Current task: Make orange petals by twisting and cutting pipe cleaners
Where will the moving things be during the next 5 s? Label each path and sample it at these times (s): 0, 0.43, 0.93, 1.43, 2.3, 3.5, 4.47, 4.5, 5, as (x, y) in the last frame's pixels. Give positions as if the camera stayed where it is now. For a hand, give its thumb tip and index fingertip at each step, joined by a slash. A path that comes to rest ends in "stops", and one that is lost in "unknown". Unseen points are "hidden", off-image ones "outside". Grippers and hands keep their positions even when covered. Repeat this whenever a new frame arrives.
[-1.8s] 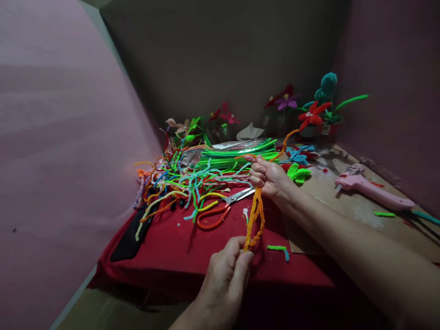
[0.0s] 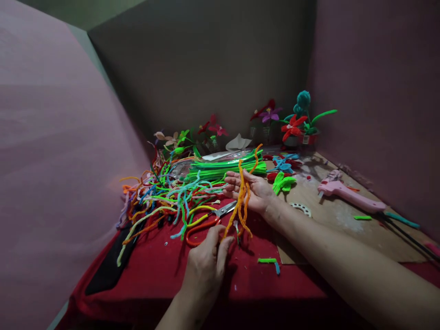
bunch of orange pipe cleaners: (247, 190) (245, 190) (239, 194) (240, 194) (236, 200) (236, 201) (237, 202) (237, 203) (232, 197)
light orange pipe cleaner: (241, 195) (237, 193) (230, 197) (231, 200) (173, 175) (178, 174) stops
tangled pile of multicolored pipe cleaners: (158, 194) (158, 194) (158, 194) (158, 194) (158, 194) (158, 194) (151, 200) (150, 200) (150, 195)
pale yellow pipe cleaner: (137, 223) (137, 223) (137, 223) (137, 223) (137, 223) (137, 223) (134, 223) (131, 224) (132, 210)
left hand: (231, 240)/(229, 233) (229, 234)/(229, 230) (215, 233)/(213, 245) (221, 244)/(220, 257) (158, 194)/(154, 200) (145, 235)/(144, 239) (108, 230)/(113, 230) (107, 227)/(114, 227) (139, 194)/(141, 193)
right hand: (242, 171)/(231, 173) (237, 177)/(227, 174) (233, 182)/(226, 179) (234, 183)/(232, 182) (226, 191)/(220, 190) (227, 192)/(220, 193) (227, 192)/(220, 192) (227, 192)/(220, 193) (220, 189)/(213, 189)

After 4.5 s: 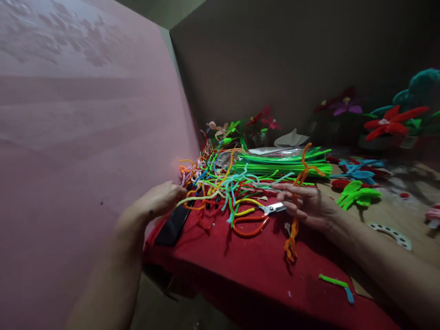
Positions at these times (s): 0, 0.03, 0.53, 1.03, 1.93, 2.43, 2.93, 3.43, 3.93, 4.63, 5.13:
bunch of orange pipe cleaners: (297, 202) (298, 202) (295, 195) (247, 176) (322, 180) (345, 179) (322, 169) (336, 183) (323, 186) (319, 184) (313, 188)
tangled pile of multicolored pipe cleaners: (210, 181) (210, 181) (215, 176) (209, 179) (213, 175) (213, 175) (213, 175) (213, 175) (208, 176) (216, 170) (207, 171)
pale yellow pipe cleaner: (198, 198) (197, 198) (205, 186) (239, 234) (239, 234) (239, 234) (239, 234) (239, 234) (239, 234) hidden hidden
left hand: (176, 198)/(179, 199) (176, 196)/(180, 197) (205, 173)/(204, 173) (233, 164)/(232, 153) (295, 170)/(280, 157) (322, 208)/(315, 220) (303, 194)/(306, 206) (284, 233)/(289, 213) (215, 201)/(221, 204) (212, 154)/(214, 143) (200, 149)/(207, 143)
right hand: (286, 188)/(277, 187) (286, 188)/(277, 187) (280, 184)/(272, 182) (233, 170)/(235, 179) (318, 159)/(316, 162) (362, 141)/(356, 154) (347, 147)/(332, 152) (327, 162)/(334, 173) (314, 173)/(314, 178) (313, 174)/(311, 180) (306, 177)/(302, 185)

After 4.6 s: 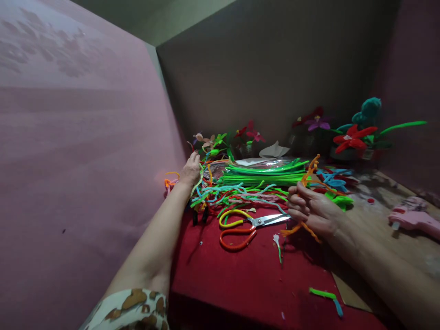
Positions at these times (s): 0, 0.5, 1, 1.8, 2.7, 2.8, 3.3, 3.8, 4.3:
bunch of orange pipe cleaners: (302, 195) (297, 199) (293, 203) (292, 202) (211, 168) (203, 165) (276, 162) (327, 165) (324, 179)
tangled pile of multicolored pipe cleaners: (203, 182) (194, 185) (193, 189) (195, 187) (192, 190) (192, 190) (202, 187) (202, 186) (200, 190)
orange pipe cleaner: hidden hidden hidden hidden (188, 175) (189, 174) (236, 169) (274, 182) (296, 193)
left hand: (199, 166)/(202, 156) (188, 162)/(195, 156) (171, 207)/(176, 209) (174, 192)/(175, 194) (187, 185)/(189, 181) (187, 187)/(188, 183) (202, 182)/(204, 171) (217, 180)/(220, 180) (277, 220)/(272, 231)
right hand: (296, 185)/(294, 192) (290, 188)/(287, 197) (286, 191)/(284, 202) (284, 193)/(282, 201) unknown

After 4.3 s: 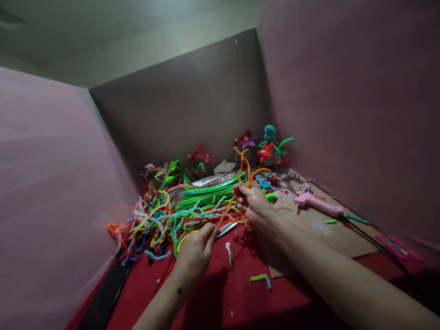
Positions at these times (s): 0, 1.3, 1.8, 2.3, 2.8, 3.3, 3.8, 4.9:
bunch of orange pipe cleaners: (247, 188) (239, 201) (236, 204) (224, 231) (218, 232) (212, 234) (214, 234) (229, 235)
orange pipe cleaner: (230, 204) (229, 194) (225, 196) hidden hidden hidden hidden hidden
left hand: (218, 232)/(218, 242) (227, 227)/(231, 232) (192, 230)/(194, 235) (207, 206)/(211, 216) (209, 201)/(211, 209) (202, 199)/(204, 205) (196, 195)/(199, 204) (114, 244)/(115, 249)
right hand: (237, 181)/(238, 187) (225, 198)/(229, 207) (223, 195)/(226, 206) (210, 229)/(211, 240) (209, 232)/(216, 240) (215, 219)/(202, 240) (202, 227)/(207, 238) (221, 224)/(221, 232)

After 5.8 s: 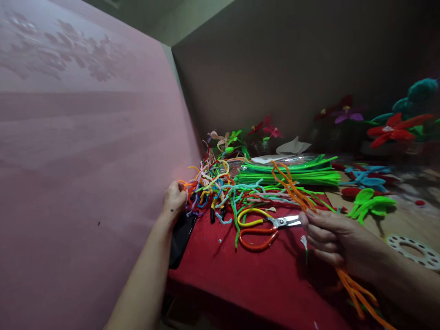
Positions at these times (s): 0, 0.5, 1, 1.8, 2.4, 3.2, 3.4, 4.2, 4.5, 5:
bunch of orange pipe cleaners: (322, 231) (318, 224) (318, 223) (315, 212) (317, 218) (316, 216) (282, 189) (219, 158) (215, 152) (266, 107)
tangled pile of multicolored pipe cleaners: (211, 186) (214, 185) (214, 185) (215, 186) (211, 179) (210, 175) (213, 173) (208, 178) (208, 188) (212, 184)
right hand: (306, 213)/(310, 227) (306, 213)/(306, 226) (306, 213)/(308, 228) (305, 209)/(308, 222) (305, 214)/(313, 228) (300, 204)/(302, 217) (268, 174)/(268, 180) (210, 156)/(210, 157) (207, 152)/(209, 156) (257, 108)/(254, 113)

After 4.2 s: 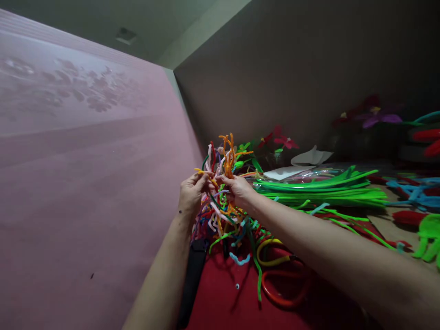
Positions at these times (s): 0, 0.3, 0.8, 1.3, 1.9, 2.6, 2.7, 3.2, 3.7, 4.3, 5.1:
bunch of orange pipe cleaners: (229, 179) (225, 172) (284, 122) (346, 280) (349, 271) (317, 249) (319, 248) (313, 266) (308, 256) (302, 256) (338, 250)
left hand: (207, 174)/(210, 175) (223, 189)/(221, 178) (212, 179)/(212, 178) (319, 222)/(340, 235) (288, 187)/(301, 193) (250, 182)/(264, 189) (255, 179)/(265, 190) (252, 185)/(257, 192) (247, 181)/(255, 189) (249, 181)/(255, 189) (342, 257)/(338, 226)
right hand: (219, 177)/(219, 178) (216, 174)/(218, 177) (272, 123)/(270, 130) (319, 265)/(319, 285) (345, 265)/(350, 288) (344, 273)/(357, 301) (343, 271)/(355, 298) (341, 301)/outside (348, 299)/(350, 320) (347, 298)/(347, 316) (351, 253)/(357, 269)

